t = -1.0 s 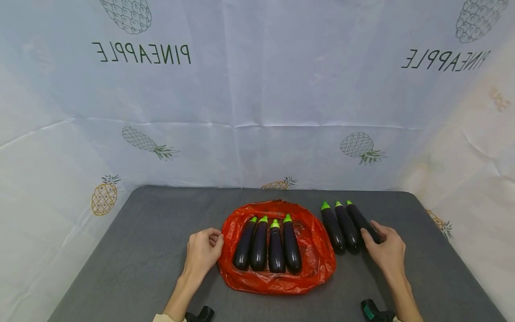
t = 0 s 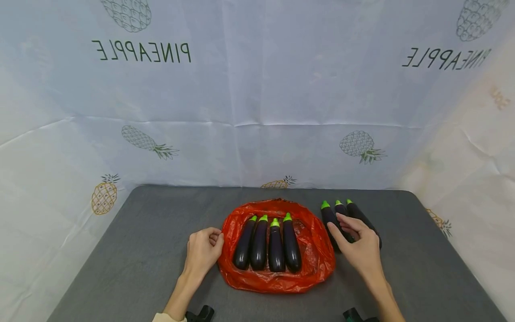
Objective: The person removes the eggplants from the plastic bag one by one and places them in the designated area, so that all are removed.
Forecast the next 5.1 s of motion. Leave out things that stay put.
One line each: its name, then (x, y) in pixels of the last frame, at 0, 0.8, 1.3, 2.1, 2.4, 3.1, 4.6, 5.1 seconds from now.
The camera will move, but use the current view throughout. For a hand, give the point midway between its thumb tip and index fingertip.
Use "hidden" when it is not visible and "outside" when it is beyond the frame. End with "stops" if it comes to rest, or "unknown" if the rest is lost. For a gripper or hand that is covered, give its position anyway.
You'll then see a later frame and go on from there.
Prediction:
dark purple eggplant: (292, 244) (292, 244) (292, 244) (291, 243) (291, 244) (292, 241) (313, 219) (331, 214)
right hand: (336, 223) (305, 234) (293, 242) (289, 245) (289, 245) (291, 243) (315, 224) (335, 218)

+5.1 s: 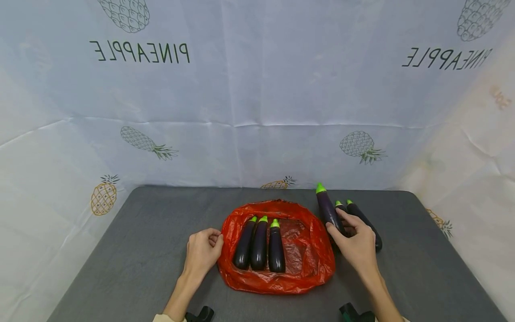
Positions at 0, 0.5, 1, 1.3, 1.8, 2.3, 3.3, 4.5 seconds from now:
dark purple eggplant: (331, 215) (342, 211) (357, 209) (368, 208) (379, 212) (378, 218) (379, 224) (380, 223)
right hand: (334, 219) (348, 217) (363, 214) (373, 213) (387, 216) (387, 221) (385, 227) (387, 221)

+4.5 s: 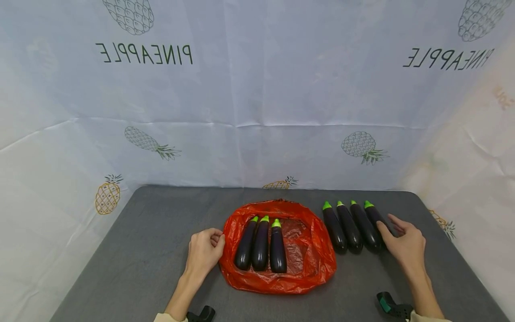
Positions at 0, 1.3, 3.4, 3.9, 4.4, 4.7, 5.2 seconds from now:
dark purple eggplant: (278, 248) (278, 248) (277, 247) (276, 246) (282, 240) (292, 232) (315, 222)
right hand: (389, 221) (343, 220) (276, 250) (276, 251) (283, 242) (294, 234) (318, 224)

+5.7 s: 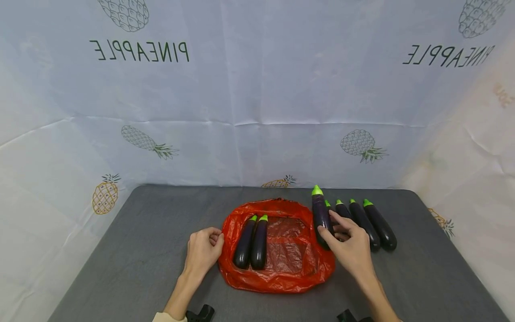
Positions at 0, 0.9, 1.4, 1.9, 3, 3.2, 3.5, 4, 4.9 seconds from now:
dark purple eggplant: (322, 218) (347, 214) (364, 209) (381, 209) (393, 218) stops
right hand: (326, 221) (354, 218) (373, 214) (390, 213) (405, 222) (405, 223) stops

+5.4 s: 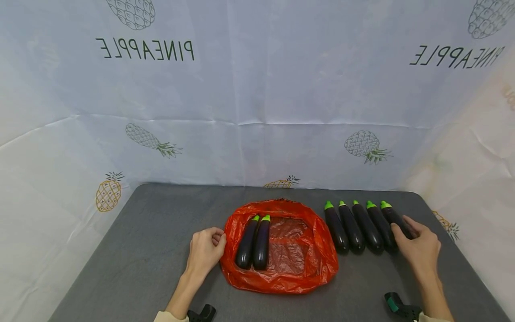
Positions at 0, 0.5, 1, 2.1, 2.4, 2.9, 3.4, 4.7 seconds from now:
right hand: (405, 222) (380, 217) (355, 216) (303, 230) (292, 233) (275, 240) (266, 243) (260, 248)

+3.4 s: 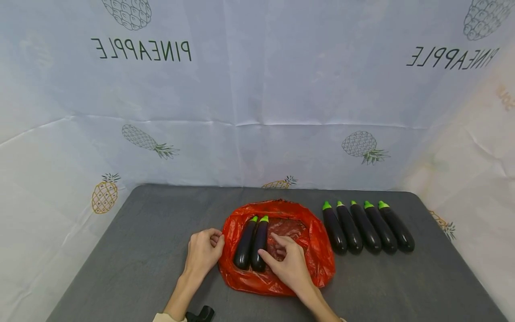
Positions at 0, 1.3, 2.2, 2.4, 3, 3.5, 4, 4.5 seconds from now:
dark purple eggplant: (260, 245) (260, 245) (261, 243) (261, 243) (268, 242) (277, 245) (287, 249) (303, 254)
right hand: (264, 244) (258, 249) (260, 249) (260, 249) (267, 250) (276, 253) (287, 259) (305, 265)

